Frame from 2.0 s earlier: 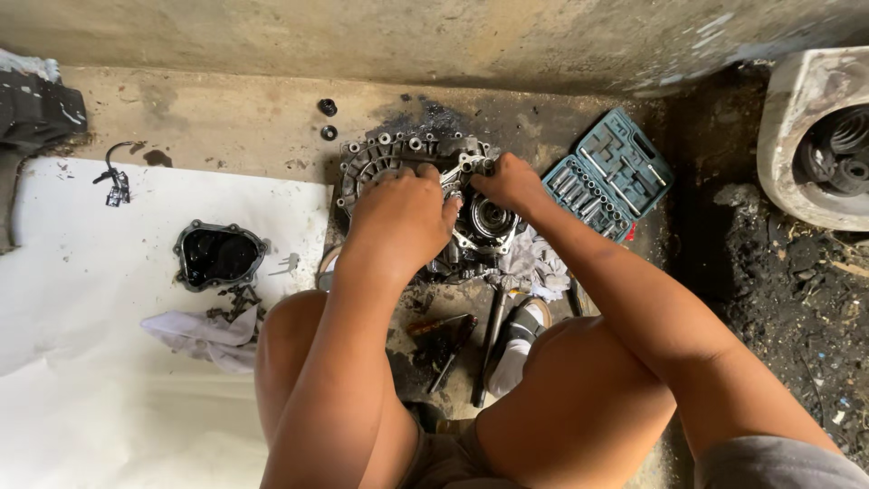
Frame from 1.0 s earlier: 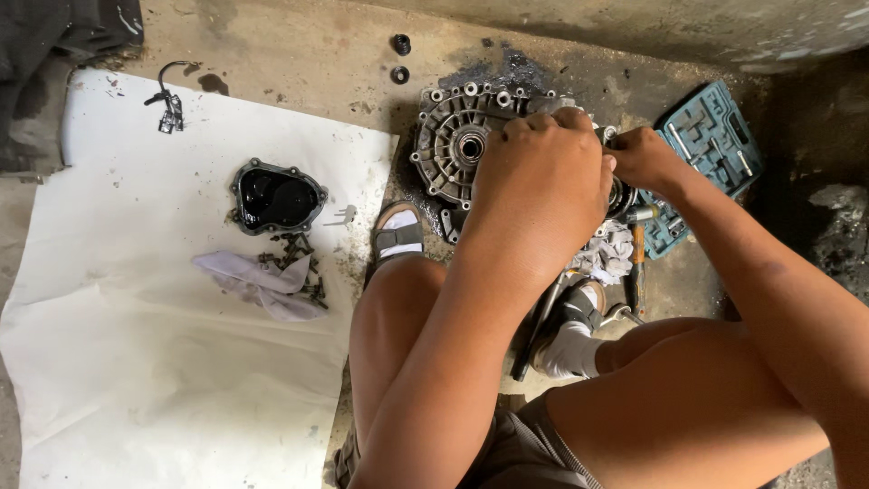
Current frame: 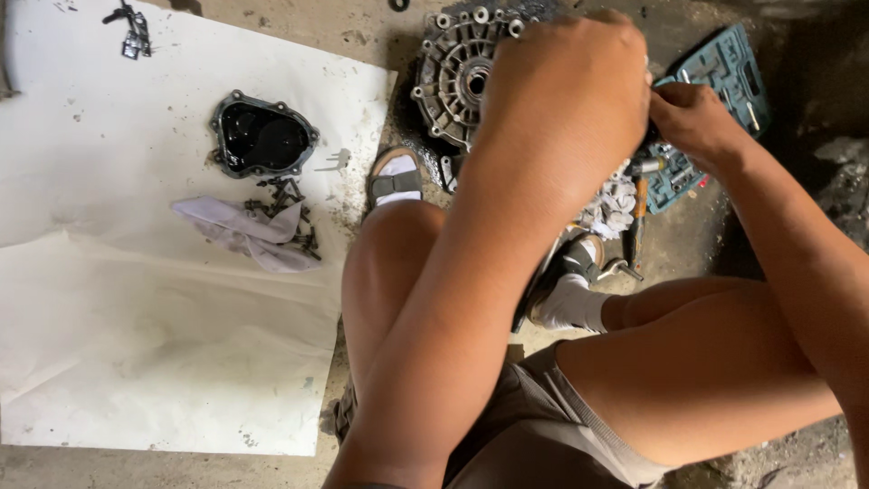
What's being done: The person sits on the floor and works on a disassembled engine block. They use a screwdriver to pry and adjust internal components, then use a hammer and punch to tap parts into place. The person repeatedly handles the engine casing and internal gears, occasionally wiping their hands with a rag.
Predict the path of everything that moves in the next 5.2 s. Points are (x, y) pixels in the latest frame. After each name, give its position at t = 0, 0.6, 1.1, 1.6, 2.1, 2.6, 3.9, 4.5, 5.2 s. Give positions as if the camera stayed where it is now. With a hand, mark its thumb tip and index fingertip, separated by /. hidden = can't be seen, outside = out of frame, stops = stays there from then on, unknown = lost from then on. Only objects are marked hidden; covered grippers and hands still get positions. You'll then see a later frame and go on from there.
amber-handled screwdriver: (548, 276) (548, 276) (568, 232) (693, 282) (746, 330) (676, 260) (652, 235) (665, 179) (665, 157)
left hand: (627, 61)/(598, 70) (579, 122)/(533, 95) (612, 123)/(563, 54) (494, 250)/(487, 224) (536, 208)/(521, 204) (544, 174)/(531, 171) (547, 171)/(523, 171) stops
right hand: (646, 91)/(651, 121) (571, 236)/(567, 228) (474, 225)/(475, 243) (492, 212)/(488, 229) (556, 203)/(539, 223) (577, 227)/(567, 247) (589, 223)/(577, 238) (597, 112)/(662, 90) (613, 124)/(636, 120)

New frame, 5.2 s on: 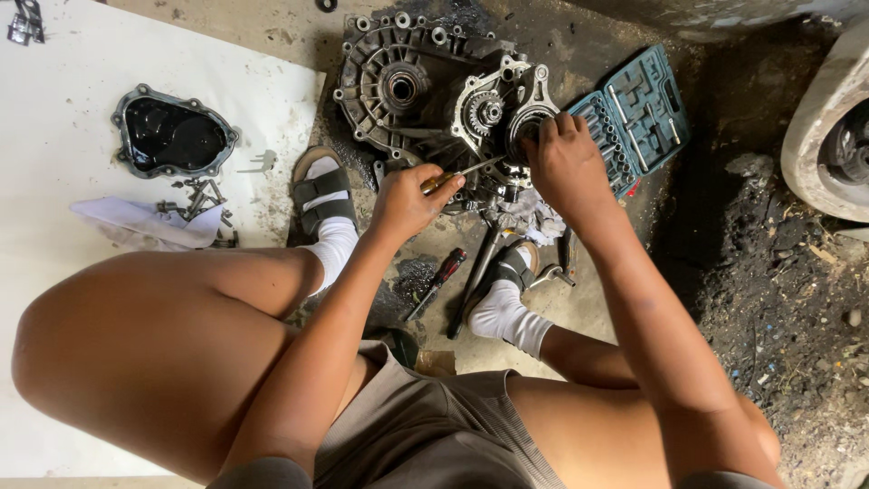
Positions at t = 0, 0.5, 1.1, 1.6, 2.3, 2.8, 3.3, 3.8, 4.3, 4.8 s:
amber-handled screwdriver: (452, 175) (456, 179) (458, 180) (455, 171) (460, 194) (551, 223) (616, 187) (536, 163) (523, 156) (513, 183)
metal bearing bracket with gear: (535, 129) (531, 130) (529, 130) (531, 125) (534, 135) (534, 135) (534, 135) (497, 151) (431, 200) (447, 183)
left hand: (462, 180)/(442, 180) (467, 181)/(447, 184) (468, 182)/(448, 190) (465, 174)/(446, 181) (458, 205)/(447, 220) (473, 287)/(475, 227) (472, 164)/(459, 112) (480, 160)/(497, 111) (395, 180)/(406, 172) (416, 157)/(420, 135)
right hand: (525, 141)/(547, 138) (529, 148)/(542, 124) (537, 148)/(543, 125) (535, 129)/(559, 139) (513, 224)/(503, 236) (546, 240)/(546, 244) (626, 205)/(617, 194) (552, 170)/(527, 159) (535, 166)/(521, 156) (528, 192)/(520, 189)

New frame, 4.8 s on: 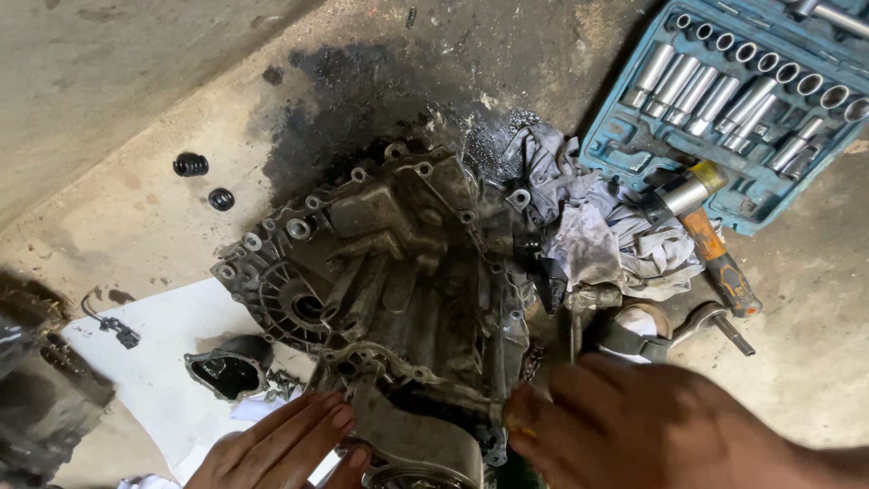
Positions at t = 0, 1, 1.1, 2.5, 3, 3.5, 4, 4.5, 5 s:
amber-handled screwdriver: (508, 414) (500, 396) (497, 396) (482, 377) (432, 393) (427, 399) (483, 402) (527, 421) (511, 389)
metal bearing bracket with gear: (414, 448) (417, 450) (416, 450) (375, 458) (374, 469) (368, 474) (385, 443) (358, 432) (347, 432)
left hand: (360, 439)/(349, 412) (429, 478)/(445, 450) (434, 483)/(438, 452) outside/(406, 460) outside outside outside outside/(350, 482) outside/(339, 481)
right hand: (533, 437)/(528, 411) (601, 457)/(528, 391) (594, 463)/(534, 400) (511, 403)/(515, 375) (511, 421)/(489, 394) (473, 426)/(479, 395) (509, 436)/(519, 407) (555, 459)/(545, 420) (513, 414)/(533, 374)

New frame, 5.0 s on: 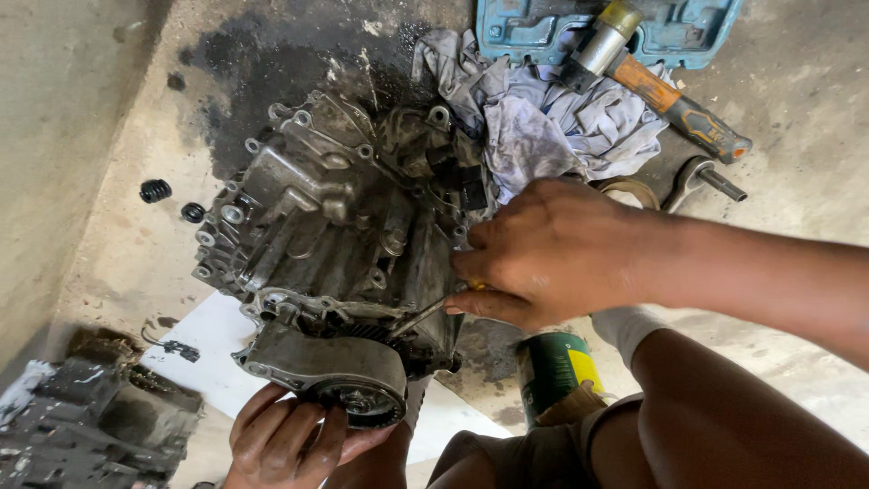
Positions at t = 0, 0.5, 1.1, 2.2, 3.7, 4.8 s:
amber-handled screwdriver: (462, 293) (455, 311) (394, 314) (370, 290) (385, 298) (441, 305)
metal bearing bracket with gear: (344, 374) (352, 375) (360, 387) (321, 353) (312, 362) (344, 380)
left hand: (385, 425)/(341, 414) (390, 424)/(349, 420) (383, 440)/(353, 425) (367, 394)/(354, 396) (338, 399)/(309, 377) (302, 476)/(223, 412)
right hand: (462, 314)/(487, 275) (496, 325)/(494, 260) (432, 297)/(472, 250) (386, 300)/(469, 245) (401, 312)/(479, 272) (469, 321)/(540, 295)

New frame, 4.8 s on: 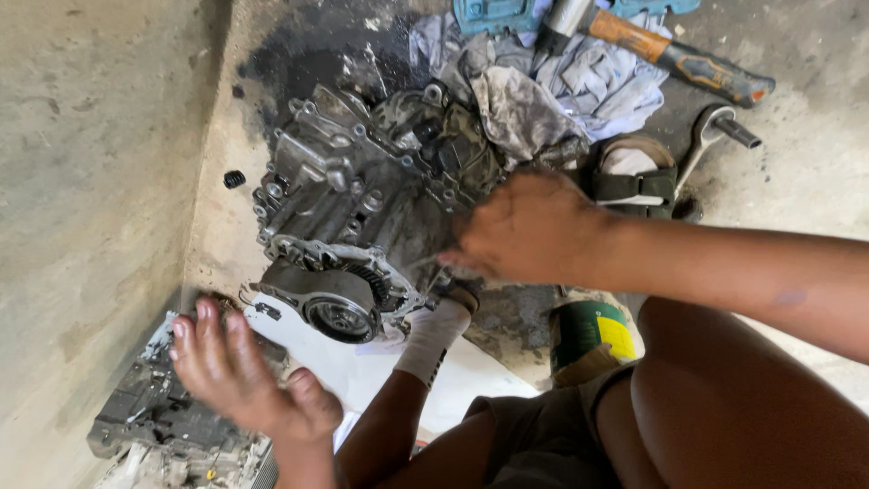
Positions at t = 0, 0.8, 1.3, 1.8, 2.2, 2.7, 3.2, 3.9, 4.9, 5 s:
amber-handled screwdriver: (437, 258) (527, 172) (507, 166) stops
metal bearing bracket with gear: (333, 303) (337, 237) (334, 316) (334, 316) (334, 316) (339, 241) (342, 258) (346, 242) (344, 299) (344, 299)
left hand: (298, 365)/(243, 314) (378, 240)/(366, 203) (316, 243)/(300, 186) (309, 323)/(291, 299) (314, 270)/(314, 247) (369, 231)/(332, 177) (399, 217)/(354, 168) (397, 212)/(351, 180) (381, 228)/(338, 199) (359, 227)/(310, 186)
right hand: (455, 269)/(525, 248) (545, 180)/(570, 171) (637, 156)/(638, 124) (436, 469)/(413, 391) (416, 248)/(337, 167) (404, 227)/(348, 133) (409, 242)/(366, 152) (411, 223)/(372, 146) (460, 266)/(481, 154) (466, 270)/(482, 157)

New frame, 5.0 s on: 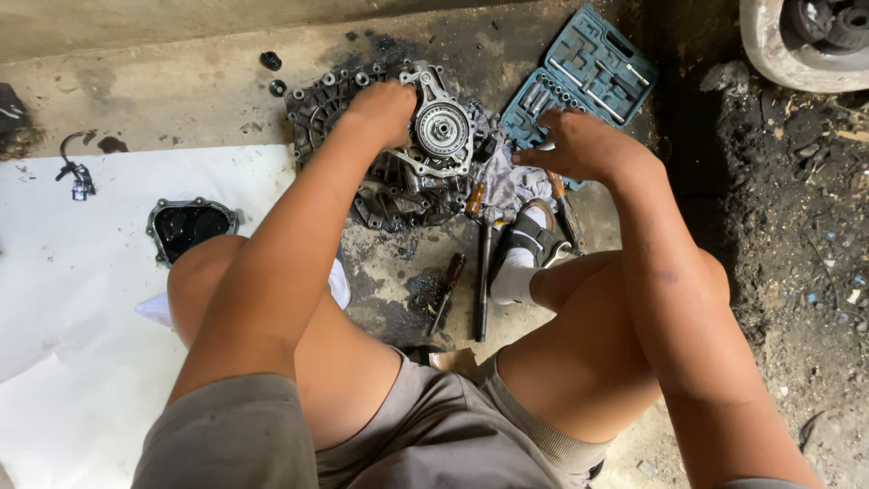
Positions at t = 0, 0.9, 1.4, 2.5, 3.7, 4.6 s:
red and black handled screwdriver: (447, 291) (447, 291) (447, 291) (448, 284) (433, 233) (435, 232)
left hand: (403, 142)/(402, 97) (392, 177)/(361, 147) (415, 177)/(386, 151) (366, 183)/(330, 159) (388, 162)/(384, 148) (402, 157)/(387, 136)
right hand: (515, 162)/(541, 131) (494, 145)/(510, 114) (526, 162)/(541, 135) (439, 249)/(481, 230) (448, 212)/(448, 217) (425, 258)/(435, 254)

